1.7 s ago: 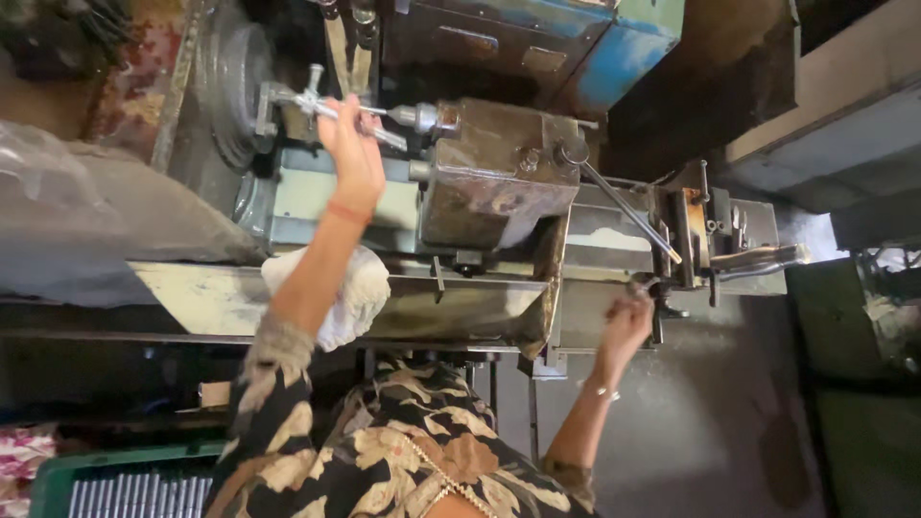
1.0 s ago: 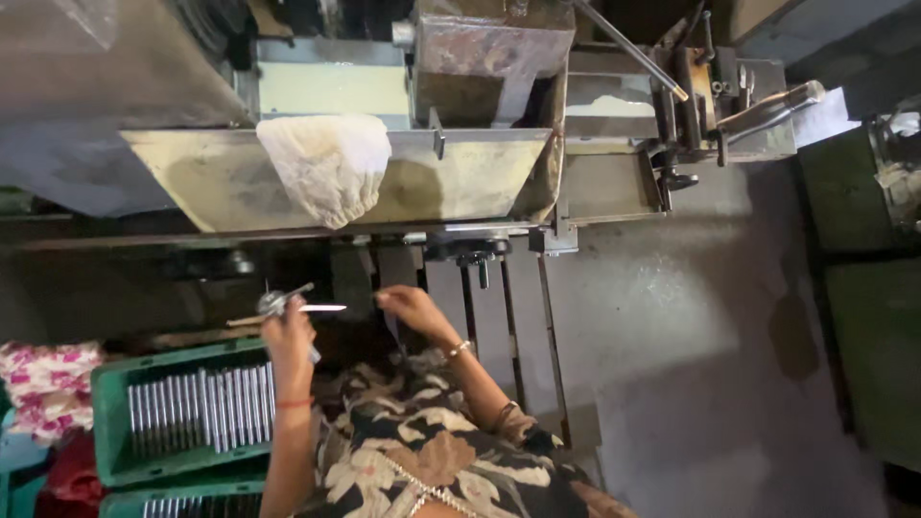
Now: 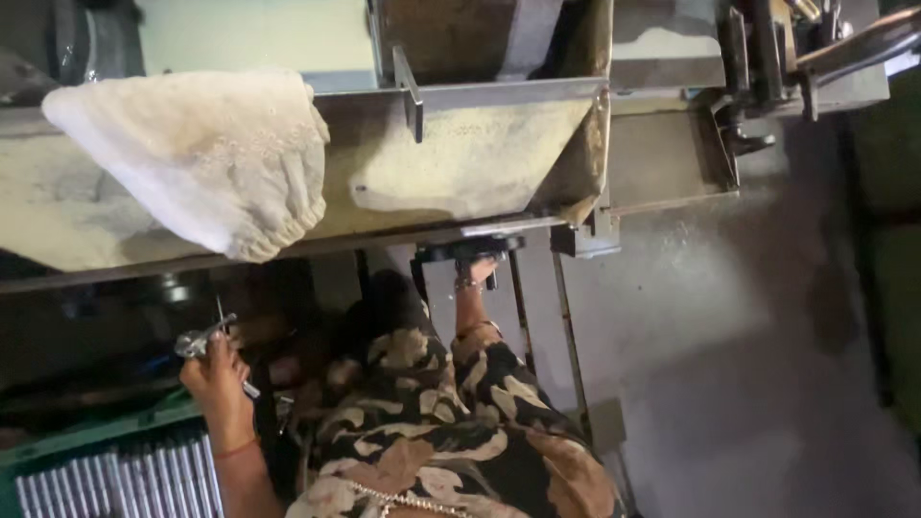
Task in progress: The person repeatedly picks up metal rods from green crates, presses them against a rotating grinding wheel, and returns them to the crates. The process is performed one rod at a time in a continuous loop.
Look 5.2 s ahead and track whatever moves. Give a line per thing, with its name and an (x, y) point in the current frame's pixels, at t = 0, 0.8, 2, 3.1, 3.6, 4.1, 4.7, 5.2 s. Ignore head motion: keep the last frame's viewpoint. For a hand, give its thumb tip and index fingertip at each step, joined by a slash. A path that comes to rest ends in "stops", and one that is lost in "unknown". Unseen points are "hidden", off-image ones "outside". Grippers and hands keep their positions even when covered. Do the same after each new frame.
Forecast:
steel rod: (224, 368) (196, 410) (204, 399) (224, 335) (252, 305) (263, 260) (194, 350) (97, 479)
ring-shaped metal drive clamp: (194, 342) (158, 382) (167, 371) (202, 307) (226, 269) (257, 243) (202, 327) (85, 474)
left hand: (219, 336)/(228, 345) (185, 370)/(196, 378) (195, 359)/(207, 369) (227, 303)/(239, 311) (250, 266)/(264, 281) (278, 245)/(274, 242) (222, 337)/(192, 329) (91, 430)/(121, 472)
right hand: (498, 241)/(488, 240) (511, 210)/(508, 217) (520, 214)/(507, 223) (516, 257)/(489, 256) (601, 227)/(575, 227) (545, 232)/(536, 243) (258, 322)/(247, 303) (166, 412)/(183, 431)

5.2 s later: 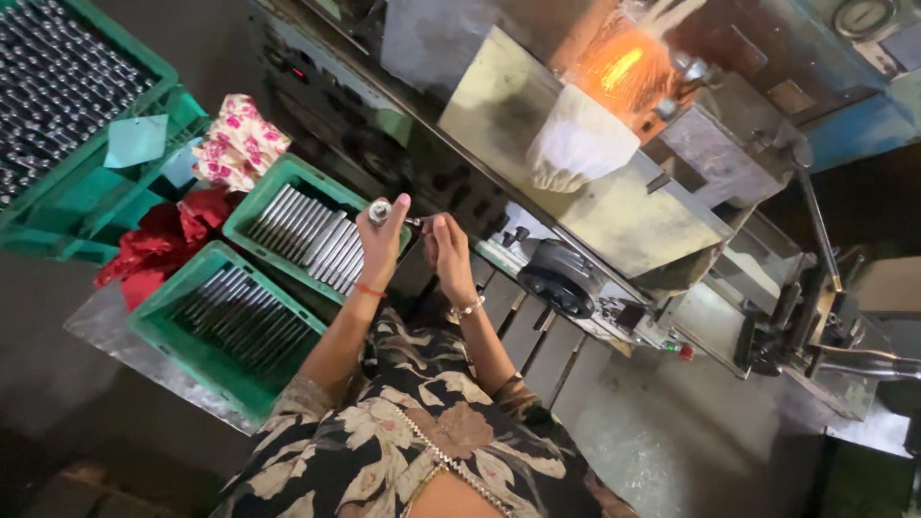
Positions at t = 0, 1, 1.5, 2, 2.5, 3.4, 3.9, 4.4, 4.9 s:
steel rod: (378, 219) (330, 233) (330, 234) (326, 242) stops
steel rod: hidden hidden hidden hidden hidden (267, 314) (447, 239) (510, 264) (513, 251)
ring-shaped metal drive clamp: (383, 211) (326, 215) (455, 220) (459, 290) (457, 294) (457, 289) (493, 247) (521, 259) (532, 239)
left hand: (403, 197)/(386, 225) (341, 200)/(339, 216) (343, 234)/(342, 214) (287, 329)/(294, 349) (288, 337)/(295, 353) (281, 305)/(277, 321) (452, 242)/(454, 226) (530, 280)/(530, 257) (550, 256)/(540, 249)
right hand: (442, 217)/(428, 232) (354, 206)/(353, 198) (482, 242)/(482, 235) (483, 303)/(479, 298) (479, 311)/(477, 303) (477, 304)/(474, 298) (516, 271)/(513, 263) (554, 291)/(545, 283) (559, 277)/(552, 282)

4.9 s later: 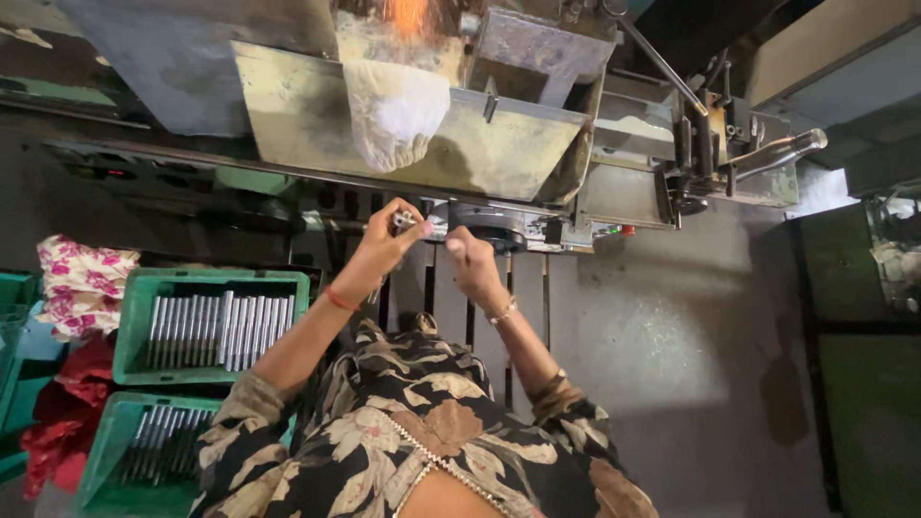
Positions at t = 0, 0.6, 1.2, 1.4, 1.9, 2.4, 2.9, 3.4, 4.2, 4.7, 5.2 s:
steel rod: (394, 242) (410, 264) (401, 254) (400, 261) (379, 269) (361, 245) (419, 29) (408, 26) (412, 20) outside outside
ring-shaped metal drive clamp: (406, 220) (416, 255) (406, 247) (403, 255) (380, 262) (365, 231) outside hidden hidden outside outside
long steel tailstock lever: (663, 66) (663, 66) (663, 66) (663, 66) (663, 66) (663, 66) (660, 64) (651, 81) (653, 79) (653, 72) (654, 67)
left hand: (430, 227)/(419, 225) (442, 258)/(429, 256) (429, 255)/(422, 254) (423, 261)/(418, 263) (405, 263)/(400, 268) (388, 233)/(383, 233) outside outside outside outside outside
right hand: (451, 240)/(451, 246) (444, 282)/(461, 266) (430, 284)/(450, 278) (430, 312)/(427, 311) (414, 299)/(435, 314) (439, 253)/(456, 257) (703, 69)/(708, 86) (696, 102)/(689, 124) (706, 104)/(698, 124) (710, 100)/(701, 116) (711, 98)/(700, 113)

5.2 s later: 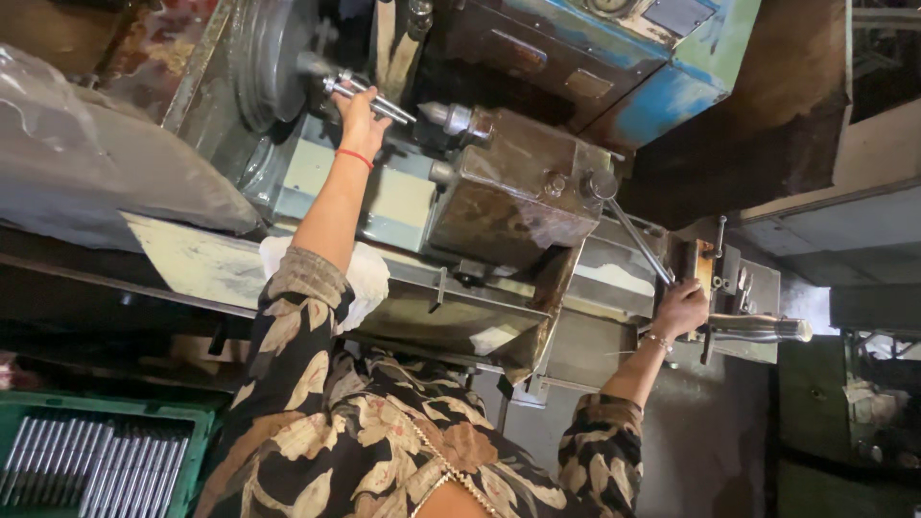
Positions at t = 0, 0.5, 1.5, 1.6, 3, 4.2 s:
steel rod: (368, 104) (368, 98) (337, 130) (329, 172) (208, 385) (214, 336)
ring-shaped metal drive clamp: (332, 85) (331, 86) (313, 78) (315, 128) (194, 409) (142, 359)
long steel tailstock lever: (640, 242) (634, 251) (647, 259) stops
flat metal snap gauge: (439, 289) (439, 289) (439, 289) (439, 289) hidden (448, 339)
left hand: (379, 78)/(350, 63) (374, 71)/(339, 59) (349, 103)/(343, 117) (340, 149)/(337, 162) (146, 398)/(163, 382) (133, 346)/(145, 347)
right hand: (700, 273)/(686, 280) (679, 288)/(671, 302) (553, 387)/(534, 386) (554, 386)/(530, 385) (234, 397)/(253, 390) (444, 319)/(442, 315)

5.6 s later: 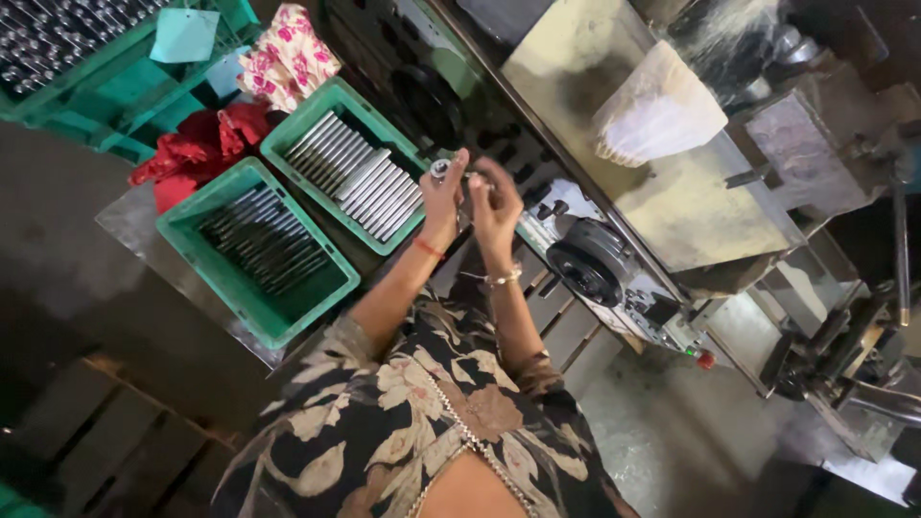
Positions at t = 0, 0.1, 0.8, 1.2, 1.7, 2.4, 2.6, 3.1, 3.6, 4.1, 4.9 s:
steel rod: (448, 194) (451, 192) (368, 169) (365, 177) stops
steel rod: hidden hidden hidden hidden hidden (327, 215) (423, 190) (513, 222) (510, 230) (486, 237) (509, 229)
ring-shaped metal drive clamp: (443, 170) (453, 168) (528, 234) (524, 247) (523, 255) (504, 231) (509, 213) (530, 216) (521, 225) (519, 210) (523, 222)
left hand: (464, 155)/(454, 165) (471, 167)/(466, 179) (383, 165)/(374, 163) (311, 263)/(291, 277) (319, 279)/(304, 295) (348, 214)/(333, 212) (435, 188)/(437, 195) (528, 235)/(533, 204) (533, 248)/(535, 226) (543, 228)/(533, 224) (546, 239)/(534, 232)
right hand: (482, 180)/(483, 168) (486, 175)/(487, 165) (547, 258)/(546, 252) (544, 266)/(543, 260) (541, 272)/(541, 267) (525, 249)/(523, 243) (533, 236)/(530, 228) (551, 247)/(553, 238) (552, 259)/(541, 256) (553, 250)/(545, 256) (543, 255)/(548, 252)

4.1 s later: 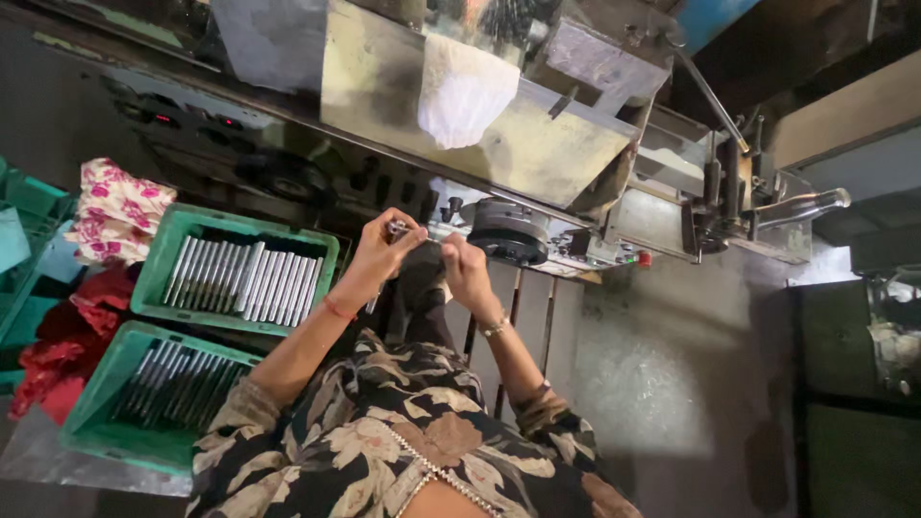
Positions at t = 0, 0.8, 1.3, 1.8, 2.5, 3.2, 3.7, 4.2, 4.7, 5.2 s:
steel rod: hidden hidden hidden outside outside outside outside outside outside (409, 73)
steel rod: (384, 268) (400, 248) (471, 182) (512, 29) (493, 12) outside outside outside stops
ring-shaped metal drive clamp: hidden hidden hidden outside outside outside outside outside outside (410, 60)
ring-shaped metal drive clamp: (399, 229) (406, 237) (470, 185) (502, 6) outside outside outside outside outside outside
long steel tailstock lever: (712, 101) (712, 101) (712, 101) (700, 79) (690, 120) (696, 112) (698, 107) (695, 112) (711, 102) (711, 102)
left hand: (425, 233)/(416, 234) (433, 241)/(420, 240) (499, 187)/(485, 178) outside outside outside outside outside outside (424, 71)/(418, 86)
right hand: (447, 246)/(446, 254) (438, 255)/(443, 249) (500, 209)/(496, 197) (710, 95)/(713, 107) (728, 151)/(720, 170) (742, 144)/(730, 161) (740, 143)/(732, 160) (727, 162)/(717, 179) (716, 208)/(693, 217) (595, 268)/(587, 275)

